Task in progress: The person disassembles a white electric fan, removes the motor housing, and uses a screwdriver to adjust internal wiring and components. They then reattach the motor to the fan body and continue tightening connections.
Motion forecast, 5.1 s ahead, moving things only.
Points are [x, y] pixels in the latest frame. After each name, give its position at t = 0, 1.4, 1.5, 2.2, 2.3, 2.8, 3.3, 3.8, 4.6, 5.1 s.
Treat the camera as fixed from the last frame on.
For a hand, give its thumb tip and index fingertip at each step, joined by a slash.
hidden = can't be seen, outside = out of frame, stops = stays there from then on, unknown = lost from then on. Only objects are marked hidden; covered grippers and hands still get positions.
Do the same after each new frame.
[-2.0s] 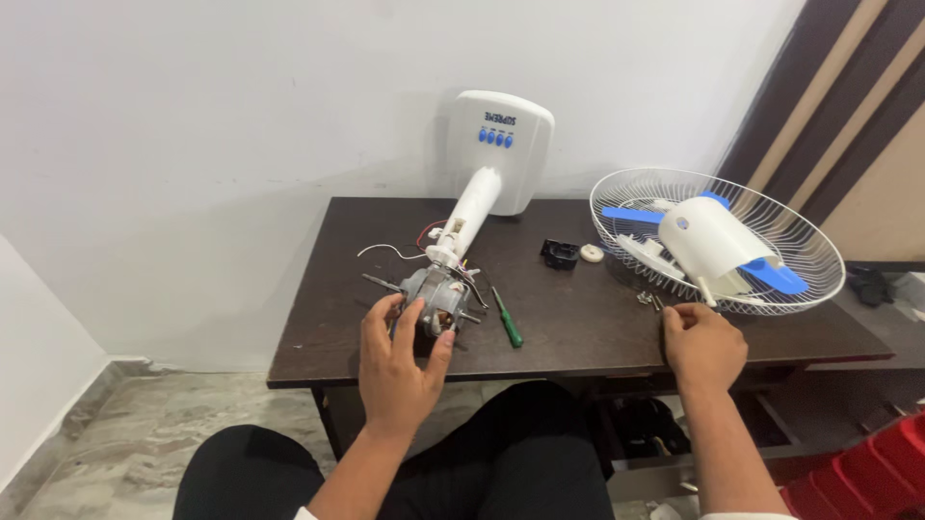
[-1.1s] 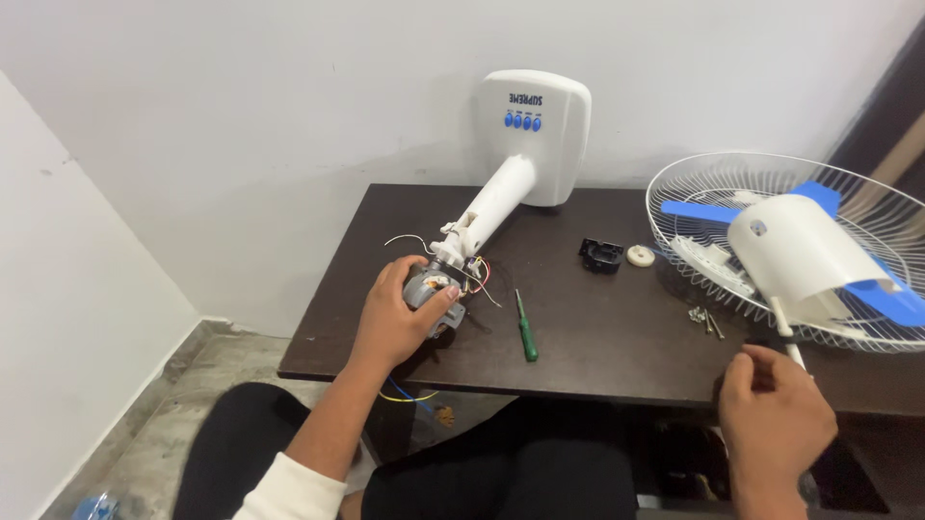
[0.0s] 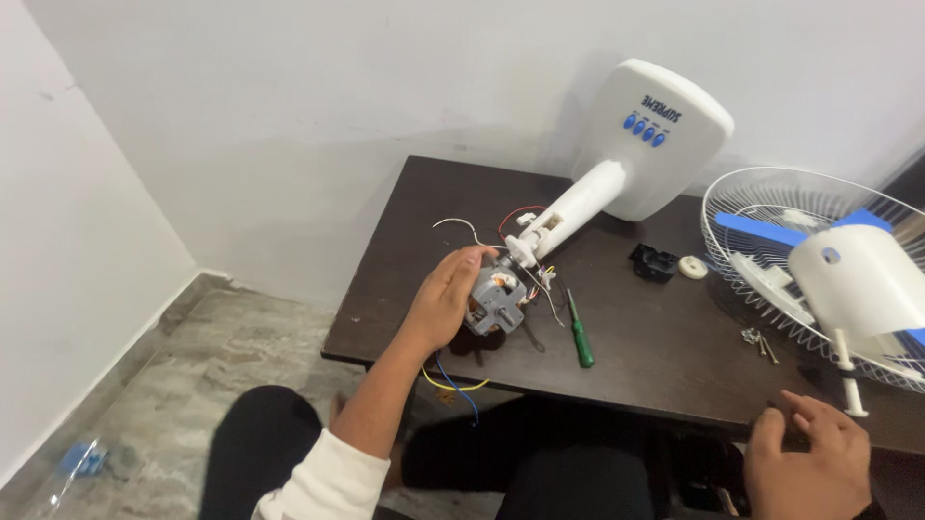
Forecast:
white fan stand with motor: [578, 205] [580, 234] [580, 237] [537, 213] [527, 207] [511, 211] [532, 211] [553, 230] [552, 227] [551, 219]
left hand: [470, 253]/[493, 257] [446, 302]/[472, 278] [449, 307]/[473, 282] [501, 305]/[474, 304] [506, 309]/[476, 305] [488, 325]/[478, 284] [515, 351]/[482, 296] [511, 365]/[491, 302] [490, 377]/[484, 306] [482, 354]/[464, 306]
right hand: [774, 419]/[786, 409] [584, 356]/[602, 328] [586, 355]/[604, 327] [490, 382]/[534, 300] [479, 365]/[525, 282] [510, 328]/[535, 281] [535, 315]/[544, 287] [534, 313]/[555, 307] [496, 384]/[530, 294] [504, 370]/[536, 295]

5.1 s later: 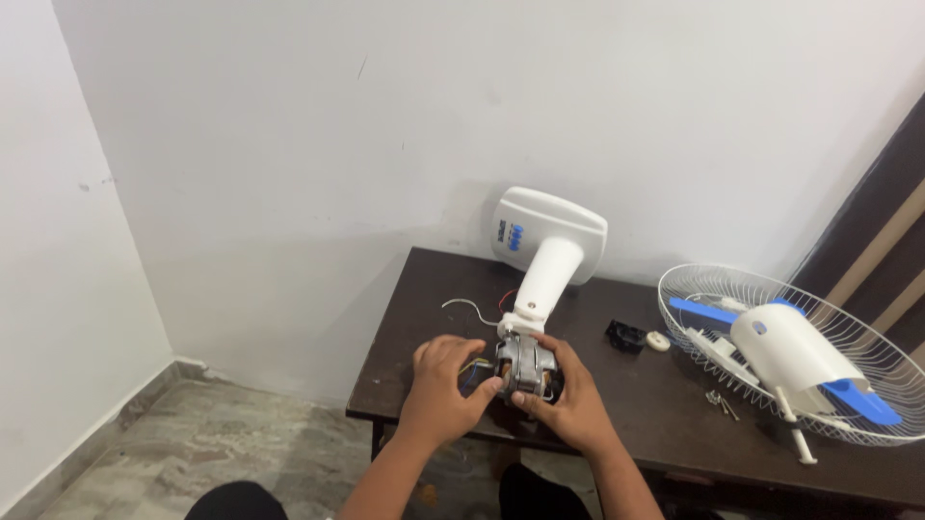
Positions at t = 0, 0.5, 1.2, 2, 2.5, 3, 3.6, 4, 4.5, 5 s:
white fan stand with motor: [546, 280] [544, 284] [544, 281] [559, 293] [517, 270] [484, 276] [496, 260] [515, 247] [508, 250] [489, 240]
green screwdriver: hidden hidden hidden [567, 373] [564, 370] [573, 345] [551, 340] [545, 343] [534, 328] [513, 309]
left hand: [495, 383]/[481, 345] [480, 373]/[466, 351] [557, 374]/[491, 314] [512, 362]/[488, 312] [532, 367]/[484, 311] [555, 397]/[488, 312] [532, 372]/[482, 300] [515, 355]/[483, 295] [511, 357]/[482, 300] [495, 322]/[488, 297]
right hand: [512, 396]/[535, 339] [512, 391]/[538, 340] [570, 366]/[565, 341] [571, 387]/[568, 360] [572, 381]/[561, 359] [583, 352]/[577, 349] [533, 342]/[526, 335] [530, 343]/[523, 326] [534, 335]/[533, 319] [521, 310]/[512, 296]

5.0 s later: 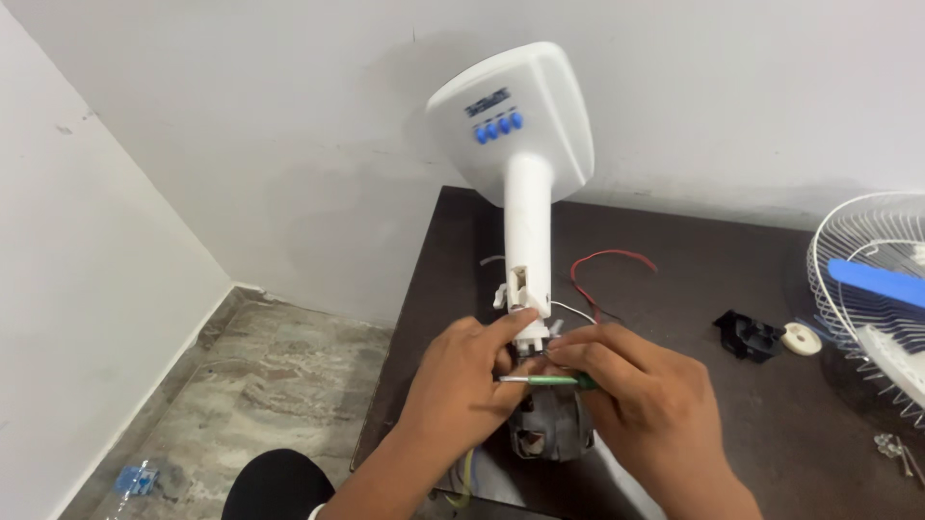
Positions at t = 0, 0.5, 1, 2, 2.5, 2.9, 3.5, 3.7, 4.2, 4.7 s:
white fan stand with motor: [528, 231] [486, 229] [520, 245] [542, 349] [461, 381] [368, 445] [398, 372] [405, 367] [430, 385] [676, 389]
green screwdriver: [567, 381] [590, 338] [628, 412] outside outside outside outside outside outside outside
left hand: [539, 374]/[531, 315] [546, 323]/[543, 331] [545, 318]/[586, 349] [580, 474]/[613, 445] outside/[554, 492] outside/[551, 485] [494, 458]/[486, 427] [500, 463]/[478, 406] [530, 499]/[554, 479] [656, 504]/[677, 509]
right hand: [581, 378]/[565, 358] [553, 331]/[552, 296] [614, 412]/[621, 394] outside outside outside outside/[587, 519] outside outside outside

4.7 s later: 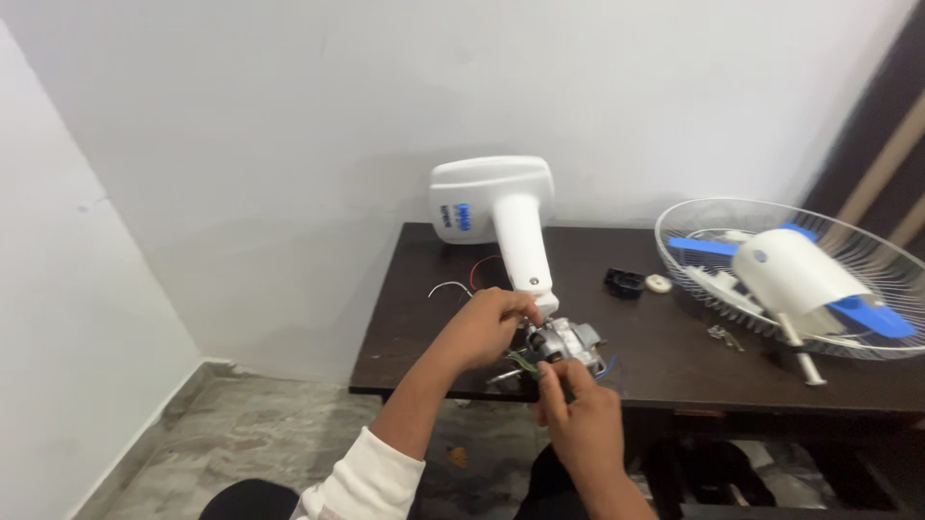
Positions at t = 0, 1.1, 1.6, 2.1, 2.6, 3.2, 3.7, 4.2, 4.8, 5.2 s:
white fan stand with motor: [523, 250] [538, 254] [549, 253] [549, 253] [545, 250] [530, 248] [522, 242] [523, 241] [526, 241] [530, 246]
green screwdriver: [532, 368] [583, 349] [595, 356] [580, 358] [576, 359] [577, 364] [565, 361] [566, 360] [568, 366] [573, 371]
left hand: [523, 314]/[537, 320] [534, 321]/[533, 315] [542, 324]/[542, 314] [541, 327]/[544, 317] [536, 334]/[535, 331] [525, 356]/[533, 347] [526, 359]/[528, 346] [523, 358]/[529, 342] stops
right hand: [539, 369]/[541, 382] [576, 347]/[589, 339] [583, 346]/[597, 345] [571, 351]/[585, 356] [569, 350]/[580, 361] [570, 357]/[582, 365] [556, 361]/[570, 357] [554, 362]/[570, 358] [556, 366]/[572, 362] [562, 357]/[566, 362]

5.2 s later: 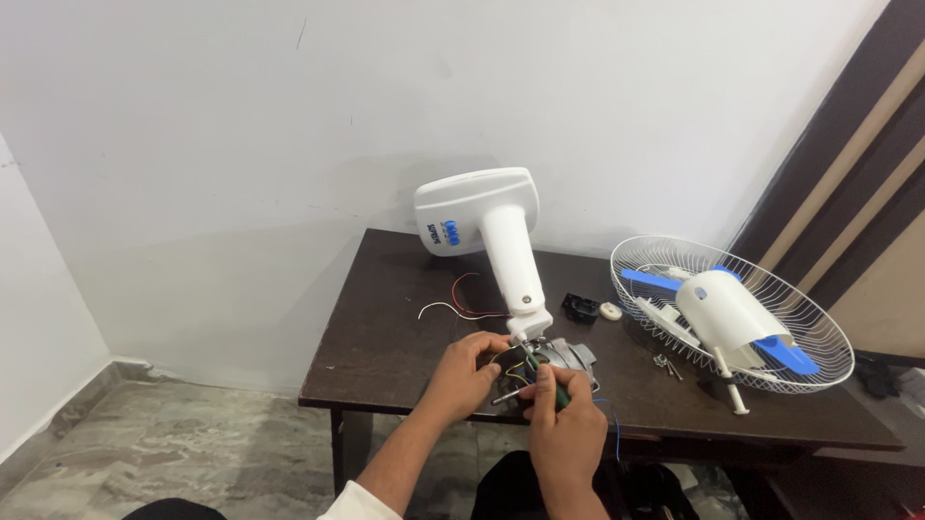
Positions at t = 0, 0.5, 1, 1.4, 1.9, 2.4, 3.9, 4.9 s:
white fan stand with motor: [512, 263] [511, 261] [510, 261] [510, 260] [513, 264] [509, 262] [525, 271] [548, 242]
green screwdriver: [549, 383] [544, 382] [542, 376] [538, 375] [533, 370] [526, 371] [562, 320] [608, 328]
left hand: [496, 367]/[508, 352] [494, 367]/[507, 355] [494, 367]/[507, 357] [493, 368]/[505, 356] [496, 368]/[506, 354] [492, 370]/[503, 355] [497, 358]/[510, 341] [552, 331]/[569, 289]
right hand: [540, 370]/[542, 375] [535, 374]/[541, 378] [532, 376]/[541, 379] [534, 378]/[541, 373] [531, 376]/[543, 381] [525, 385]/[537, 367] [561, 348]/[553, 327] [546, 350]/[600, 319]

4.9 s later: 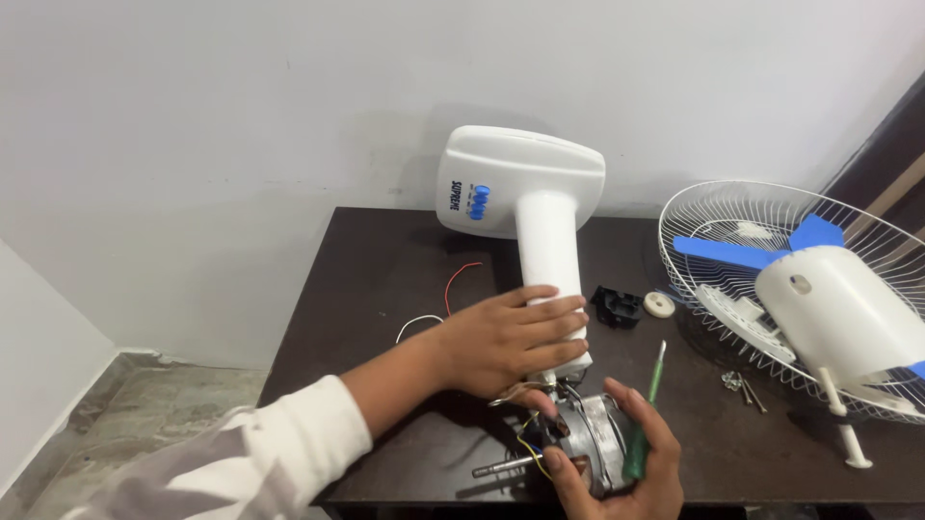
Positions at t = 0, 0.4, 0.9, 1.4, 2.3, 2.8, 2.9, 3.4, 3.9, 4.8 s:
white fan stand with motor: [549, 267] [557, 272] [577, 243] [602, 246] [514, 215] [503, 220] [505, 223] [498, 219] stops
green screwdriver: [646, 413] [623, 435] [648, 423] [671, 413] [628, 419] [636, 435] [640, 433] [637, 409] [663, 429] [674, 410]
left hand: [558, 420]/[584, 345] [574, 363]/[581, 359] [617, 255]/[586, 328] [723, 317]/[645, 359] [611, 220]/[557, 317] [622, 246]/[564, 341] [632, 251]/[565, 336] [637, 243]/[554, 316] [643, 247]/[570, 322] [621, 210]/[558, 295]
right hand: [551, 446]/[633, 394] [565, 447]/[616, 413] [594, 409]/[598, 382] [682, 430]/[682, 395] [644, 449]/[641, 405] [679, 459]/[672, 434] [686, 468]/[678, 442] [678, 461]/[680, 426] [706, 449]/[720, 442] [697, 423]/[716, 432]

